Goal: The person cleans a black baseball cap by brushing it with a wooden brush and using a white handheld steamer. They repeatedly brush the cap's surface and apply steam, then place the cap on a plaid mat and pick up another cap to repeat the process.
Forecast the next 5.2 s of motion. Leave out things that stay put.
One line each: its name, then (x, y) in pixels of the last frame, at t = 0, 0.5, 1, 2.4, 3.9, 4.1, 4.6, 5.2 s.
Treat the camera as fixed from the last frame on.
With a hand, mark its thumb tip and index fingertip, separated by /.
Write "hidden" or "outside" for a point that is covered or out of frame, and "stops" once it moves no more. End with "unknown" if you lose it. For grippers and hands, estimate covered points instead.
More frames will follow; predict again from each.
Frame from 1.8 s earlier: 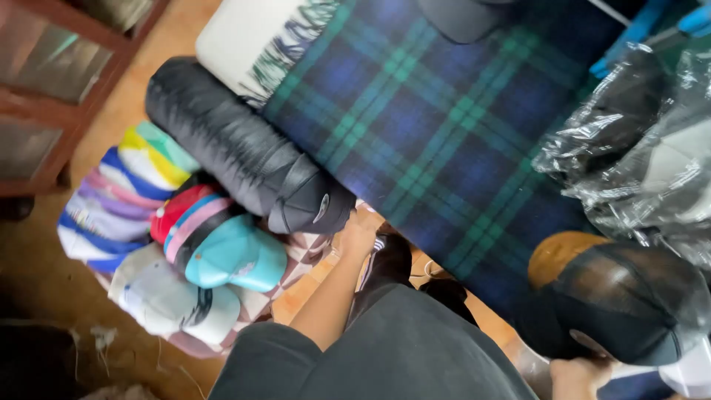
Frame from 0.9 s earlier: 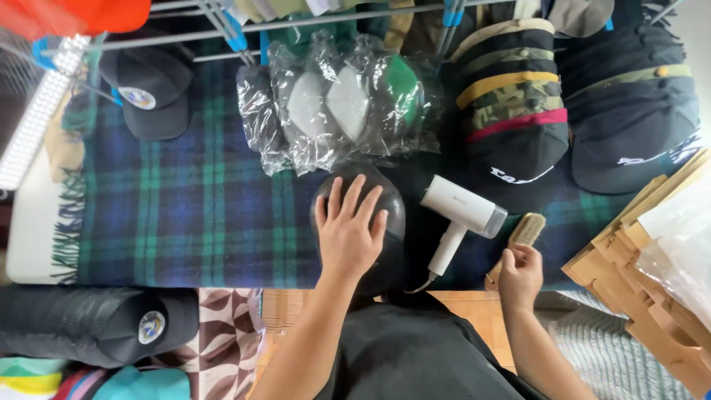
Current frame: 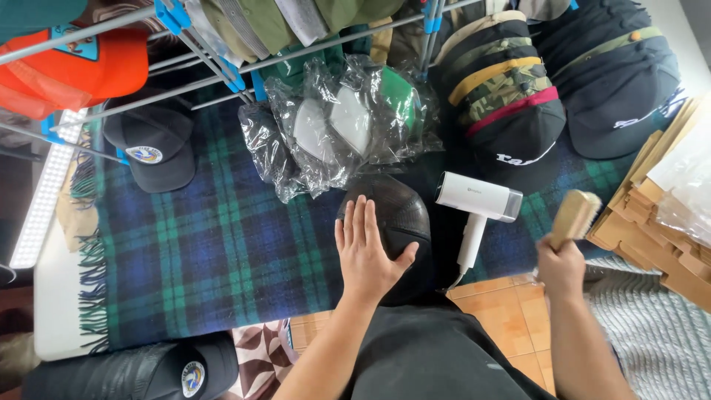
black mesh baseball cap: (394, 233) (394, 233) (394, 231) (392, 223) (410, 241) (410, 216) (404, 233) (392, 229)
wooden brush: (570, 226) (440, 200) (406, 191) (414, 168) (324, 193) (335, 279) (423, 169) (444, 207)
left hand: (415, 243)/(370, 203) (417, 249)/(361, 203) (419, 255)/(345, 209) (420, 250)/(343, 207) (379, 284)/(376, 283) (377, 279)/(377, 277) (371, 283)/(368, 285) (374, 281)/(373, 284)
right hand: (543, 243)/(541, 246) (448, 223)/(469, 233) (443, 218)/(426, 185) (426, 191)/(423, 173) (353, 200)/(361, 203) (349, 254)/(355, 258) (451, 208)/(451, 177) (449, 238)/(460, 218)

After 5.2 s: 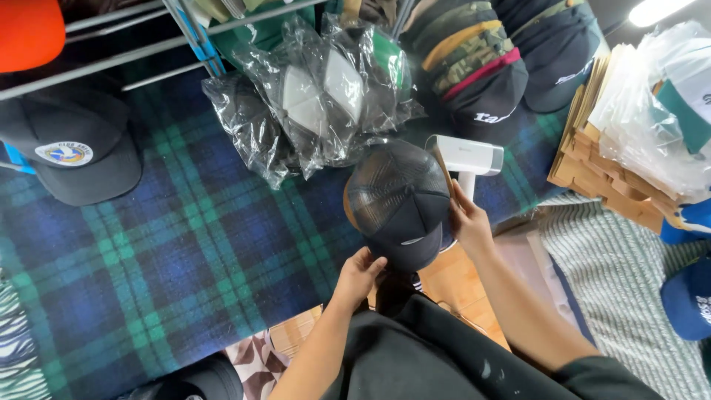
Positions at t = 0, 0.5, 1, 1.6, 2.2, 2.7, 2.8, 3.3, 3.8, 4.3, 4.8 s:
wooden brush: (444, 172) (463, 249) (460, 231) (373, 251) (453, 291) (445, 251) (428, 266) (415, 234) (460, 214) (418, 260) (522, 173)
left hand: (392, 257)/(390, 261) (380, 259)/(377, 252) (381, 259)/(366, 251) (344, 258)/(380, 261) (353, 244)/(371, 255) (352, 248)/(373, 253) (350, 247)/(374, 250) (380, 257)/(379, 256) (376, 255)/(375, 253) (365, 254)/(367, 257) (367, 260)/(366, 267)
right hand: (453, 202)/(457, 182) (482, 277)/(475, 253) (478, 262)/(473, 239) (399, 266)/(384, 262) (460, 326)/(461, 303) (447, 287)/(455, 263) (431, 299)/(438, 274) (421, 273)/(422, 256) (451, 248)/(462, 223) (445, 268)/(432, 267) (527, 194)/(519, 203)

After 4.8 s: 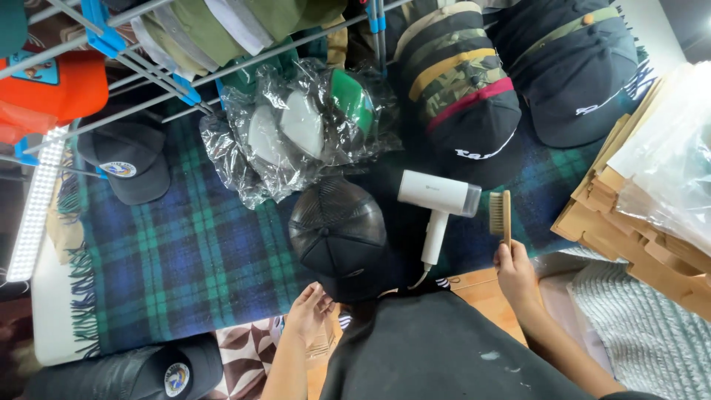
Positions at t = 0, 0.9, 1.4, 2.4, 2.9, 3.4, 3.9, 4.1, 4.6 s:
white handheld steamer: (439, 198) (434, 195) (406, 211) (425, 228) (415, 181) (360, 184) (392, 155) (412, 178) (369, 146)
left hand: (321, 285)/(318, 291) (361, 277)/(320, 268) (348, 281)/(315, 260) (344, 281)/(308, 251) (351, 275)/(308, 248) (349, 275)/(315, 262) (348, 278)/(319, 266) (349, 278)/(319, 265) (339, 280)/(320, 261)
right hand: (505, 245)/(498, 254) (424, 230)/(438, 225) (423, 265)/(430, 233) (432, 260)/(431, 257) (428, 225)/(442, 203) (401, 225)/(397, 192) (420, 177)/(416, 172) (437, 200)/(435, 198) (401, 181)/(404, 144)

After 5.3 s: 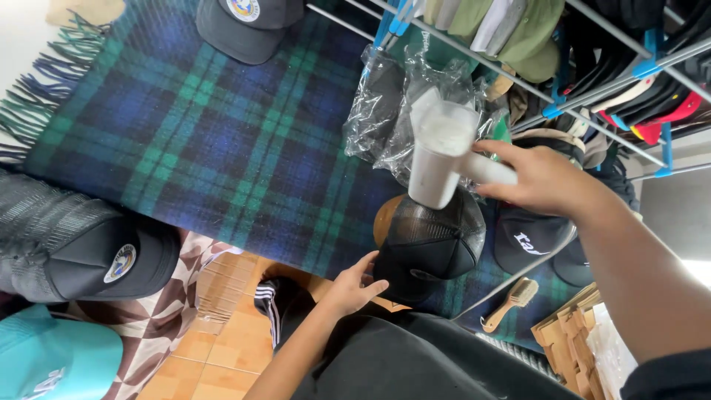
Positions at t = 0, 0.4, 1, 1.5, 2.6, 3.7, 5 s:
white handheld steamer: (442, 153) (394, 150) (390, 165) (379, 193) (548, 222) (508, 282) (348, 272)
left hand: (386, 282)/(376, 251) (376, 279)/(369, 253) (374, 273)/(372, 253) (371, 262)/(370, 253) (388, 269)/(373, 259) (386, 243)/(381, 247) (382, 239)/(378, 260)
right hand: (481, 191)/(475, 149) (421, 173)/(412, 143) (426, 197)/(420, 162) (420, 232)/(411, 194) (564, 266)/(560, 239) (491, 331)/(520, 313) (345, 317)/(367, 296)

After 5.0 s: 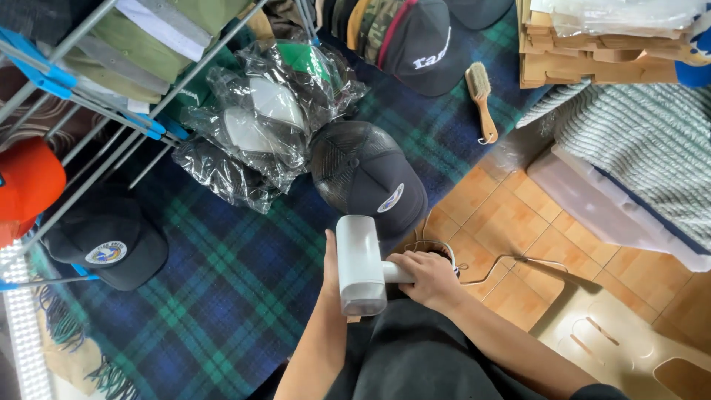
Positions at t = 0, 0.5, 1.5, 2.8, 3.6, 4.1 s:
white handheld steamer: (362, 266) (430, 241) (449, 138) (455, 153) (413, 247) (434, 247)
left hand: (343, 228)/(367, 230) (361, 226)/(363, 235) (382, 208)/(376, 208) (378, 231)/(378, 226) (340, 247)/(377, 235) (335, 258)/(373, 242)
right hand: (400, 284)/(390, 259) (445, 281)/(446, 265) (456, 180)/(452, 180) (452, 198)/(456, 199) (416, 283)/(426, 254) (448, 278)/(448, 267)

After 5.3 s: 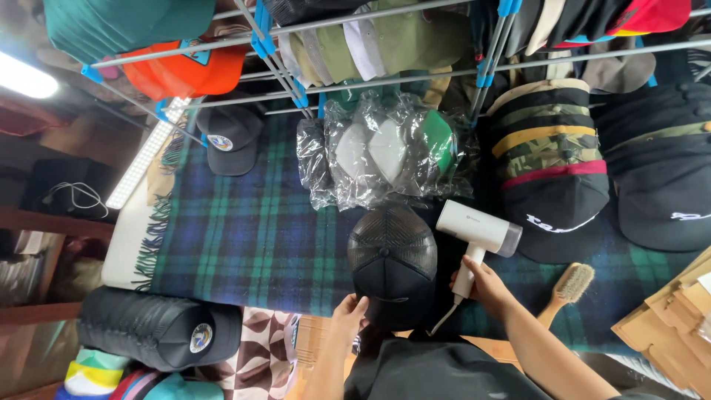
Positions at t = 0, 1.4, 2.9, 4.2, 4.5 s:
wooden brush: (565, 292) (437, 260) (444, 310) (367, 309) (362, 307)
left hand: (366, 298)/(369, 300) (396, 287)/(377, 222) (395, 279)/(342, 233) (372, 274)/(374, 241) (372, 275)/(374, 241)
right hand: (466, 256)/(458, 268) (434, 298)/(437, 269) (455, 340)/(456, 316) (376, 338)/(369, 318) (373, 330)/(363, 314)

